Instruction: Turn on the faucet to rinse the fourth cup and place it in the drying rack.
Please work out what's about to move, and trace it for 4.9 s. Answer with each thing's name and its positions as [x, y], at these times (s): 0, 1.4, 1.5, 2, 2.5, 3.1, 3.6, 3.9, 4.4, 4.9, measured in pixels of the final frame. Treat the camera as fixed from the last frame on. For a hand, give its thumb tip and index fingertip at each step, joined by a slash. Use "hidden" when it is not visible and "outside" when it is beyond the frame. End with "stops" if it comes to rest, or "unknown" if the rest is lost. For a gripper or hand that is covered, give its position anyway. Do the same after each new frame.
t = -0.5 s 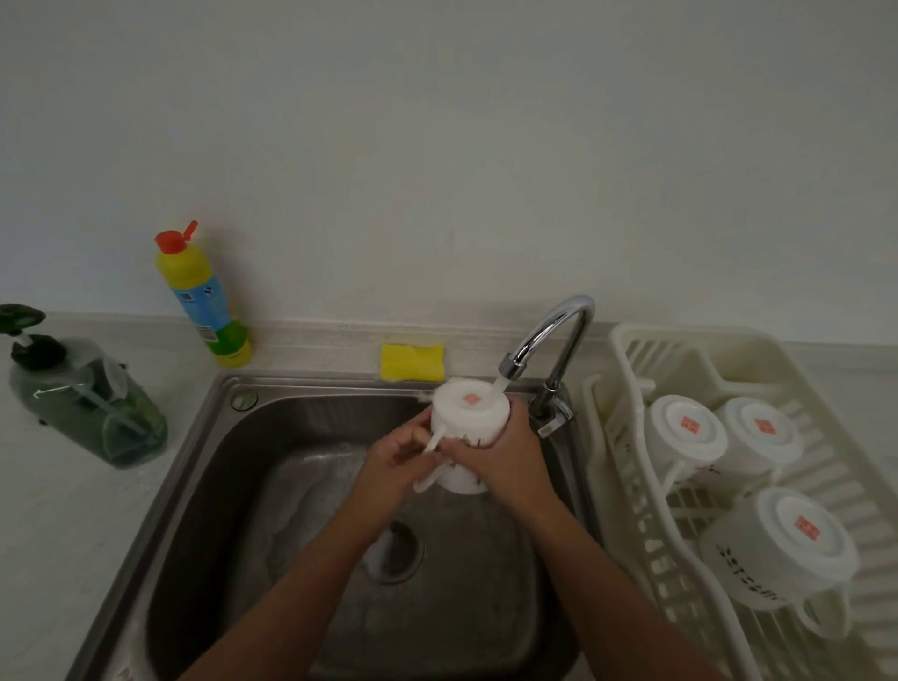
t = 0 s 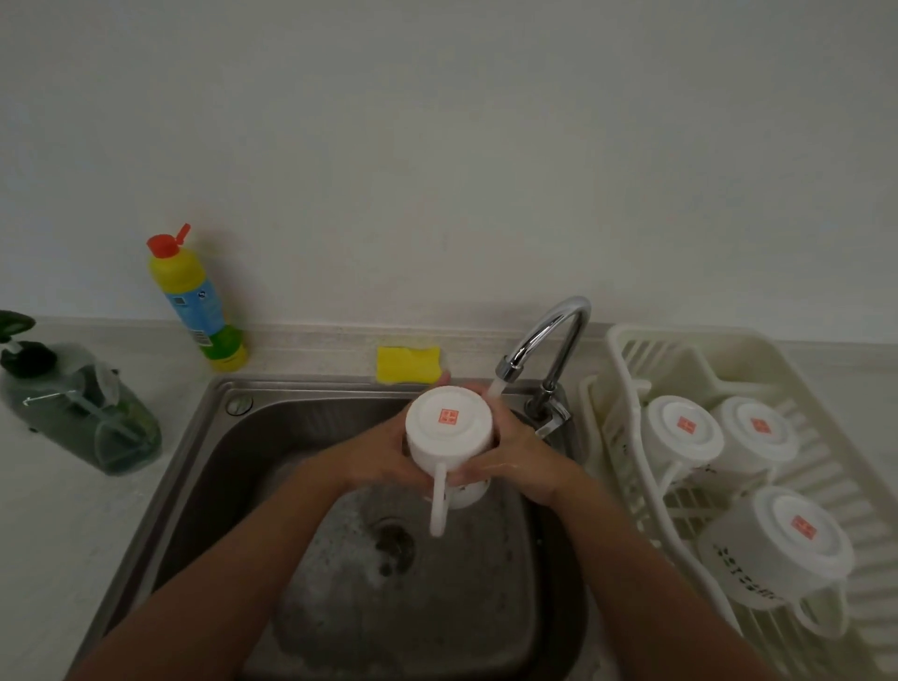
white mug with black lettering and red stamp: [450, 447] [483, 435] [454, 442] [425, 431] [504, 429] [440, 452] [477, 441] [467, 436] [417, 439] [424, 509]
chrome faucet handle: [550, 418] [550, 418] [550, 418] [550, 418] [550, 418] [550, 418] [552, 417] [560, 398] [566, 408] [566, 408]
left hand: [439, 489]/[449, 395] [491, 488]/[448, 401] [477, 496]/[410, 394] [442, 462]/[363, 381] [523, 483]/[468, 362] [462, 455]/[427, 412] [511, 463]/[460, 406] [501, 462]/[453, 391] [443, 470]/[406, 387] [433, 535]/[412, 447]
right hand: [445, 485]/[445, 391] [528, 428]/[507, 448] [503, 421]/[500, 456] [468, 385]/[464, 422] [523, 419]/[506, 418] [492, 407]/[484, 425] [526, 439]/[522, 424] [560, 417]/[570, 402] [476, 407]/[455, 436] [482, 490]/[457, 501]

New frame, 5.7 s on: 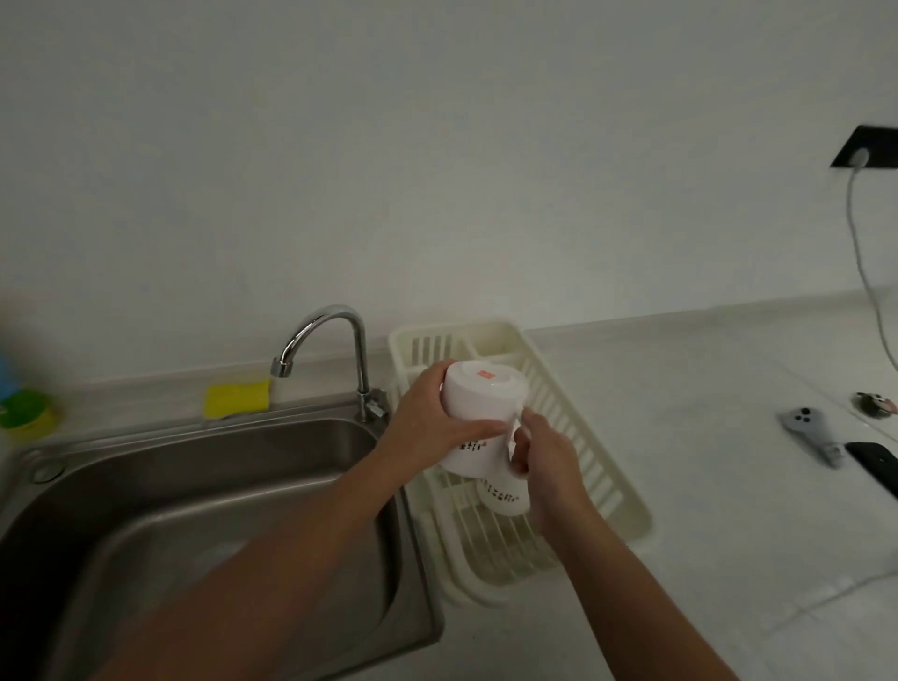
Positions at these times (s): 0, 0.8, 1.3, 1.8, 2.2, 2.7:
white mug with black lettering and red stamp: [478, 416] [482, 436] [481, 438] [492, 481] [490, 499] [480, 492]
left hand: [508, 426]/[469, 366] [508, 443]/[474, 384] [497, 470]/[488, 393] [511, 514]/[498, 419] [492, 540]/[496, 428] [475, 519]/[481, 433]
right hand: [523, 411]/[515, 434] [518, 429]/[520, 465] [498, 482]/[508, 491] [523, 523]/[520, 519] [518, 551]/[517, 543] [504, 535]/[507, 527]

